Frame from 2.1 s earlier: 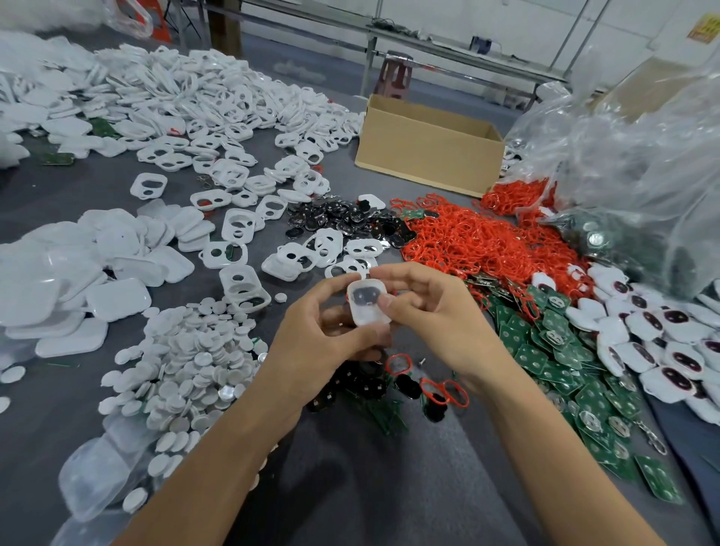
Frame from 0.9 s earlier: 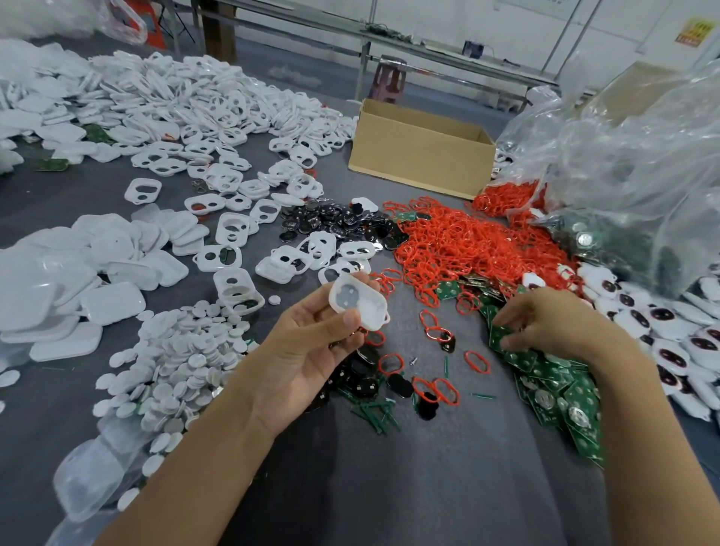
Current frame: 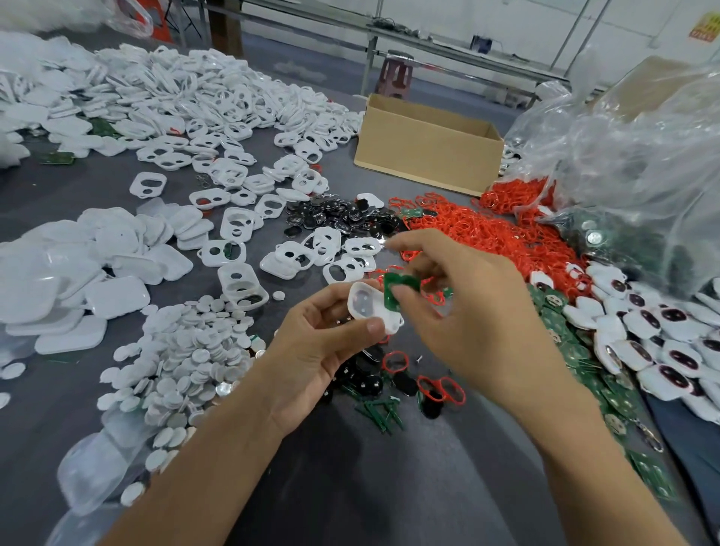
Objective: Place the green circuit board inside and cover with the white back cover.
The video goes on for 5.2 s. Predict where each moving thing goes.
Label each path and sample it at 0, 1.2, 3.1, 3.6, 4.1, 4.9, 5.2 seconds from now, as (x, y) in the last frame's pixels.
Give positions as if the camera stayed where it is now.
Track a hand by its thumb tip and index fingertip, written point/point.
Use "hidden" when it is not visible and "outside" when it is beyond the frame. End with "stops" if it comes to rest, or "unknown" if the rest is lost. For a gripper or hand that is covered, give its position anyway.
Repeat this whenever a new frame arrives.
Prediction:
white housing with black lens: (372, 307) (368, 306) (326, 303) stops
green circuit board: (399, 289) (369, 300) (323, 300) stops
white back cover: hidden hidden hidden hidden (290, 231) (369, 265) (364, 281)
left hand: (382, 333)/(387, 296) (373, 306)/(394, 287) (326, 299)/(340, 300) unknown
right hand: (398, 287)/(384, 249) (376, 314)/(379, 268) (318, 235)/(298, 230) (172, 262)/(184, 247) (305, 232)/(273, 215) (377, 267)/(376, 263) (384, 286)/(373, 273)

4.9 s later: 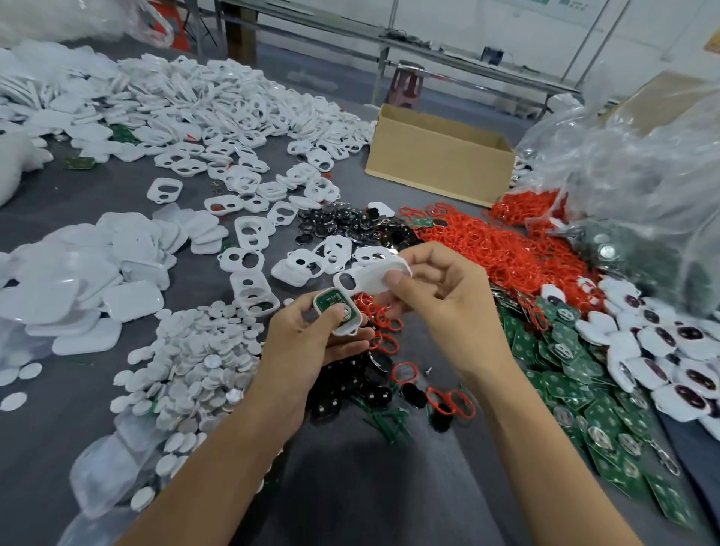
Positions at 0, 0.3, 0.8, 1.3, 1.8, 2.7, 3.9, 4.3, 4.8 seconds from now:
white housing with black lens: (338, 311) (336, 309) (329, 301) (333, 298) (330, 296) (335, 299) (353, 319) (356, 322) (374, 333)
green circuit board: (334, 305) (333, 304) (326, 295) (332, 290) (329, 289) (333, 293) hidden hidden hidden
white back cover: (381, 276) (376, 291) (354, 297) (356, 296) (353, 295) (358, 299) (354, 315) (357, 317) (375, 330)
left hand: (341, 306)/(351, 301) (338, 305)/(350, 295) (347, 300)/(356, 285) (347, 296)/(356, 279) (345, 293)/(351, 277) (346, 300)/(354, 284) (362, 320)/(367, 313) (365, 327)/(368, 307) (378, 337)/(370, 309)
right hand: (389, 277)/(388, 274) (395, 296)/(385, 284) (351, 318)/(360, 294) (369, 314)/(360, 279) (367, 310)/(346, 275) (366, 326)/(356, 276) (367, 335)/(342, 286) (364, 342)/(348, 281) (376, 314)/(367, 310)

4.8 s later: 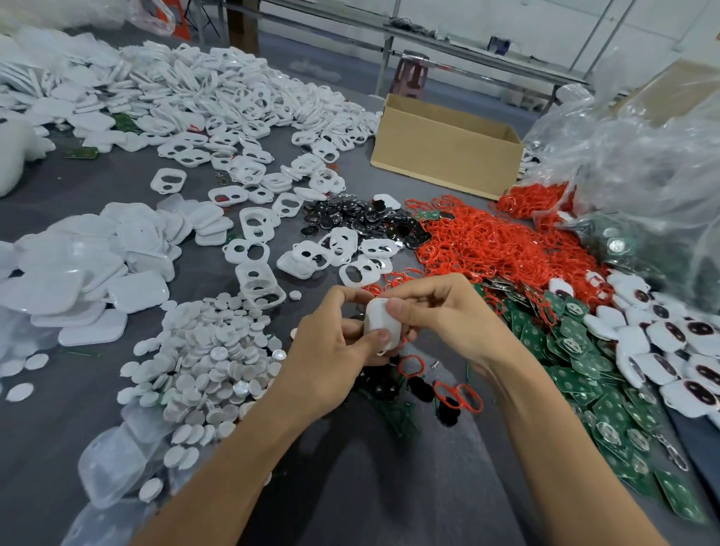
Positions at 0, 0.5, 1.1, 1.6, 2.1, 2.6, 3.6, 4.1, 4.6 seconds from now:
white housing with black lens: (381, 326) (376, 325) (362, 302) (353, 286) (376, 286) (377, 298) (373, 283) (367, 297) (363, 301)
white back cover: (382, 323) (377, 321) (362, 297) (353, 282) (376, 282) (377, 295) hidden hidden hidden
left hand: (385, 331)/(377, 302) (377, 327)/(384, 296) (361, 299)/(375, 291) (361, 286)/(352, 254) (372, 291)/(377, 281) (364, 288)/(375, 263) (344, 278)/(348, 253) (348, 285)/(352, 265) (355, 286)/(356, 278)
right hand: (384, 307)/(375, 303) (379, 302)/(370, 297) (367, 296)/(359, 290) (376, 278)/(357, 254) (383, 273)/(378, 260) (379, 279)/(367, 278) (369, 286)/(353, 270) (360, 308)/(344, 283) (364, 283)/(348, 282)

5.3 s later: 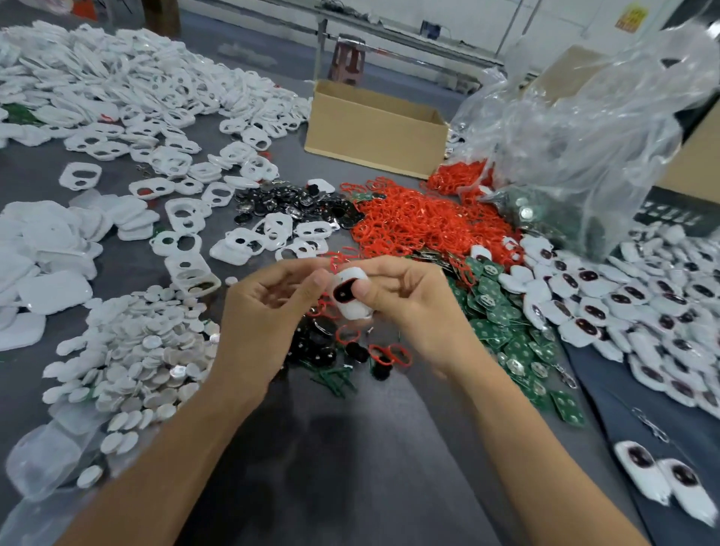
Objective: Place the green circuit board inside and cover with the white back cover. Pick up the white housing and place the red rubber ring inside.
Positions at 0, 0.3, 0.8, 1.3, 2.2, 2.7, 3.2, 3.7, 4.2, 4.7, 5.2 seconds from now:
white housing with black lens: (351, 293) (628, 385) (695, 462) hidden hidden hidden hidden hidden hidden hidden hidden
white housing with two holes: (295, 252) (295, 252) (295, 252) (295, 252) (291, 255) (291, 256) (274, 256) (273, 231) (280, 270) (288, 285) (286, 283)
left hand: (328, 275)/(332, 259) (272, 240)/(280, 237) (230, 233)/(253, 240) (177, 246)/(187, 228) (57, 302)/(56, 281) (91, 277)/(97, 260) (249, 258)/(263, 237) (288, 253)/(298, 233) (286, 275)/(280, 246) (322, 273)/(322, 268) (316, 270)/(318, 264)
right hand: (354, 286)/(343, 273) (615, 388)/(627, 380) (662, 426)/(662, 425) (354, 282)/(341, 274) (295, 234)/(288, 233) (297, 268)/(294, 253) (287, 272)/(280, 267) (272, 234)/(269, 234) (329, 316)/(325, 314) (331, 262)/(326, 277) (317, 269)/(318, 265)

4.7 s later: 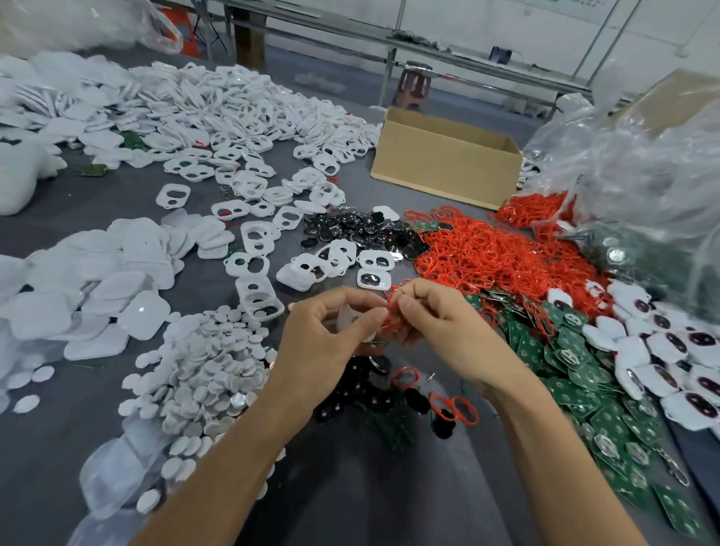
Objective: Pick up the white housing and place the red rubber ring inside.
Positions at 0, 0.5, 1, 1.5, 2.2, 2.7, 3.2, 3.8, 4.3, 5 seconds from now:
white housing with two holes: (351, 321) (349, 319) (346, 318) (365, 321) (368, 313) (372, 312) (374, 314) (374, 316) (370, 312) (379, 316)
red rubber ring: (394, 302) (385, 309) (391, 305) (375, 288) (374, 300) (376, 299) (375, 298) (376, 300) (374, 300) (382, 304)
left hand: (387, 312)/(388, 307) (381, 307)/(384, 303) (385, 305)/(388, 296) (382, 304)/(387, 293) (378, 309)/(368, 273) (385, 311)/(395, 299) (380, 305)/(398, 299) (372, 295)/(393, 300) (367, 296)/(389, 301) (386, 309)/(399, 304)
right hand: (396, 298)/(390, 315) (382, 306)/(384, 302) (393, 301)/(382, 293) (380, 287)/(385, 285) (385, 292)/(391, 294) (383, 289)/(388, 293) (385, 294)/(388, 302) (395, 295)/(393, 303) (381, 300)/(387, 302) (384, 303)/(385, 293)

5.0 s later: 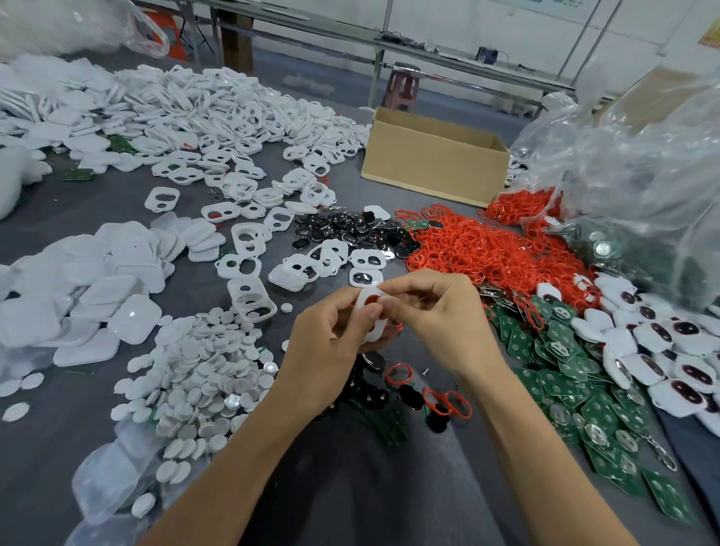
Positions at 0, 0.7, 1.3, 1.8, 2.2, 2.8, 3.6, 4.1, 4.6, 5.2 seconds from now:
white housing with two holes: (371, 313) (364, 312) (374, 299) (336, 294) (326, 295) (337, 302) (356, 310) (355, 316) (365, 317) (317, 299)
red rubber ring: (374, 301) (368, 300) (371, 293) (334, 284) (325, 285) (335, 292) hidden hidden hidden hidden
black oval lens: hidden hidden hidden hidden hidden (391, 287) (361, 295) (352, 304) (364, 304) (312, 289)
left hand: (378, 305)/(390, 301) (380, 313)/(386, 302) (392, 317)/(371, 271) (331, 293)/(347, 286) (321, 290)/(329, 290) (331, 289)/(339, 294) (357, 306)/(373, 297) (350, 307)/(363, 303) (359, 307)/(373, 301) (310, 287)/(329, 280)
right hand: (376, 300)/(376, 290) (382, 291)/(367, 290) (377, 282)/(374, 282) (378, 284)/(361, 286) (369, 361)/(372, 353) (400, 292)/(373, 268) (374, 298)/(362, 283) (372, 303)/(352, 289) (368, 307)/(360, 298) (415, 311)/(384, 309)

